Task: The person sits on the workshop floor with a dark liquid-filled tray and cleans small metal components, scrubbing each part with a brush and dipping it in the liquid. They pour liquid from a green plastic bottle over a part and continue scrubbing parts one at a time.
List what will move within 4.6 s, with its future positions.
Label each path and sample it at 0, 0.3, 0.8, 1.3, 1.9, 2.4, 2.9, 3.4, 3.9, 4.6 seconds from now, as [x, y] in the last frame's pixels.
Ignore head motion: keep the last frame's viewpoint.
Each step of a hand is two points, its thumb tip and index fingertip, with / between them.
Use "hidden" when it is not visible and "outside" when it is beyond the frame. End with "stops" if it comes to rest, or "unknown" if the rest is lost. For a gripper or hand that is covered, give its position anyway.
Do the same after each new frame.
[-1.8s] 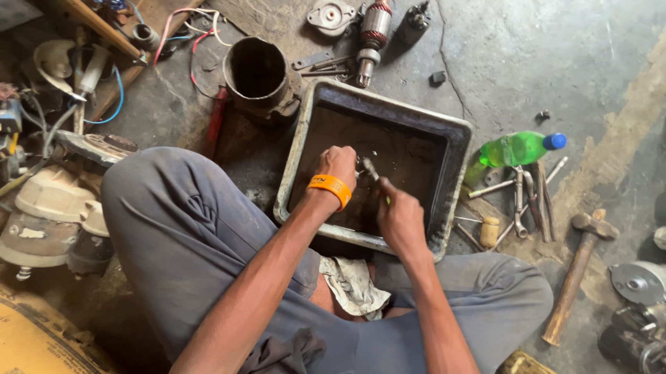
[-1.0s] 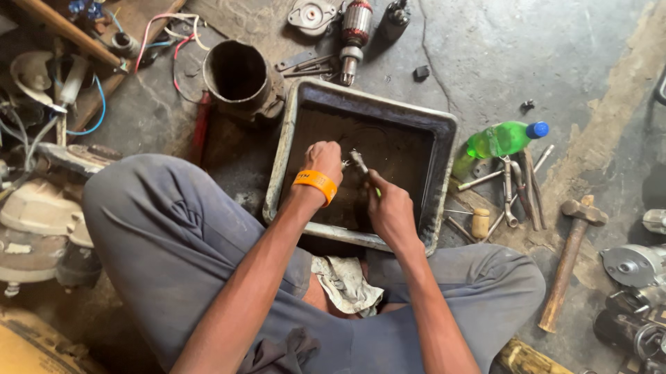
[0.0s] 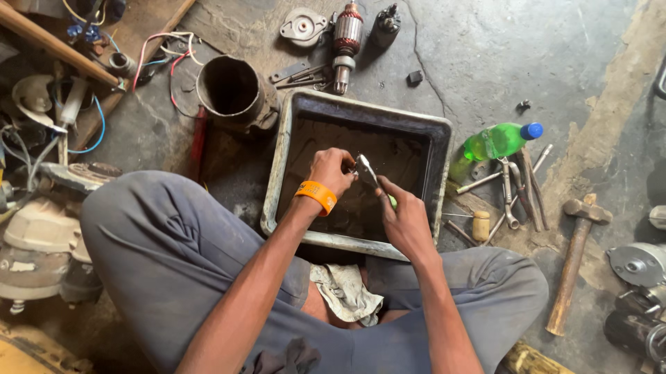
green-handled toothbrush: [379, 183] [380, 188] [397, 187] [411, 179] [417, 177] [393, 201] [388, 198] [389, 185] [381, 189] [373, 181]
small cylindrical metal part: [351, 169] [358, 178] [366, 179] [374, 169] [385, 156] [379, 156] [360, 169] [366, 170] [366, 174] [351, 165]
left hand: [355, 173]/[352, 163] [348, 174]/[355, 160] [350, 172]/[356, 170] [380, 176]/[377, 168] [394, 155]/[389, 151] [368, 165]/[365, 164] [351, 171]/[343, 171] [361, 172]/[355, 172] [361, 174]/[356, 172] [339, 169]/[342, 163]
right hand: [381, 192]/[382, 179] [382, 192]/[383, 182] [396, 195]/[400, 175] [410, 188]/[413, 172] [415, 185]/[418, 169] [399, 210]/[396, 198] [393, 207]/[388, 194] [388, 192]/[390, 179] [382, 191]/[384, 181] [365, 183]/[374, 168]

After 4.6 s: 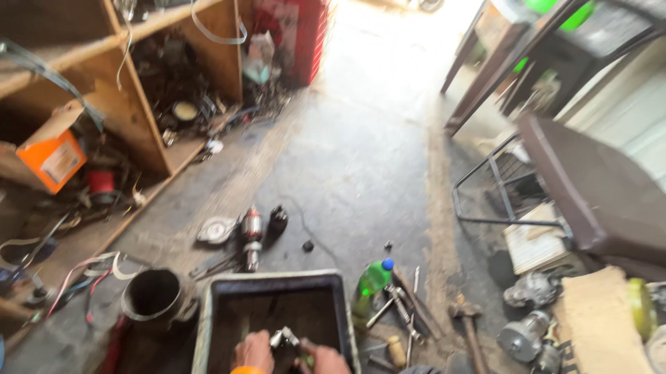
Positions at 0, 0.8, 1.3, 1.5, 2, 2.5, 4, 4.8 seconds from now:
green-handled toothbrush: [299, 348] [308, 348] [297, 362] [294, 361] [317, 344] [313, 356] [302, 357] [305, 350]
small cylindrical metal part: [277, 339] [282, 334] [282, 343] [281, 342] [284, 340] [284, 350] [285, 348] [286, 342]
left hand: [265, 347]/[267, 339] [268, 327]/[269, 330] [272, 342]/[274, 340] [273, 348]/[273, 345] [276, 338]/[276, 337] [280, 352]/[276, 346] [273, 351]/[277, 348] [280, 342]/[276, 347]
right hand: [292, 354]/[296, 334] [313, 365]/[309, 355] [303, 373]/[296, 354] [299, 369]/[296, 354] [320, 353]/[317, 334] [316, 365]/[310, 350] [307, 371]/[302, 366] [308, 358]/[303, 338]

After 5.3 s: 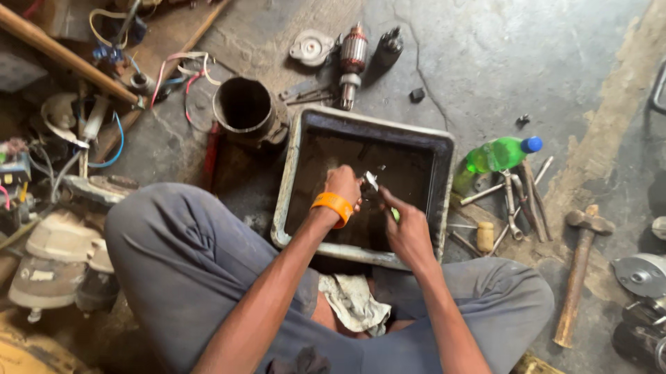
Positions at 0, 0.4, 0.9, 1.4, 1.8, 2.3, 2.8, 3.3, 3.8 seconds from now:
left hand: [360, 179]/[358, 187] [358, 181]/[359, 182] [361, 186]/[360, 181] [356, 182]/[358, 182] [353, 186]/[359, 178] [354, 186]/[356, 182] [367, 185]/[370, 176] [368, 184]/[361, 178] [357, 182]/[358, 176]

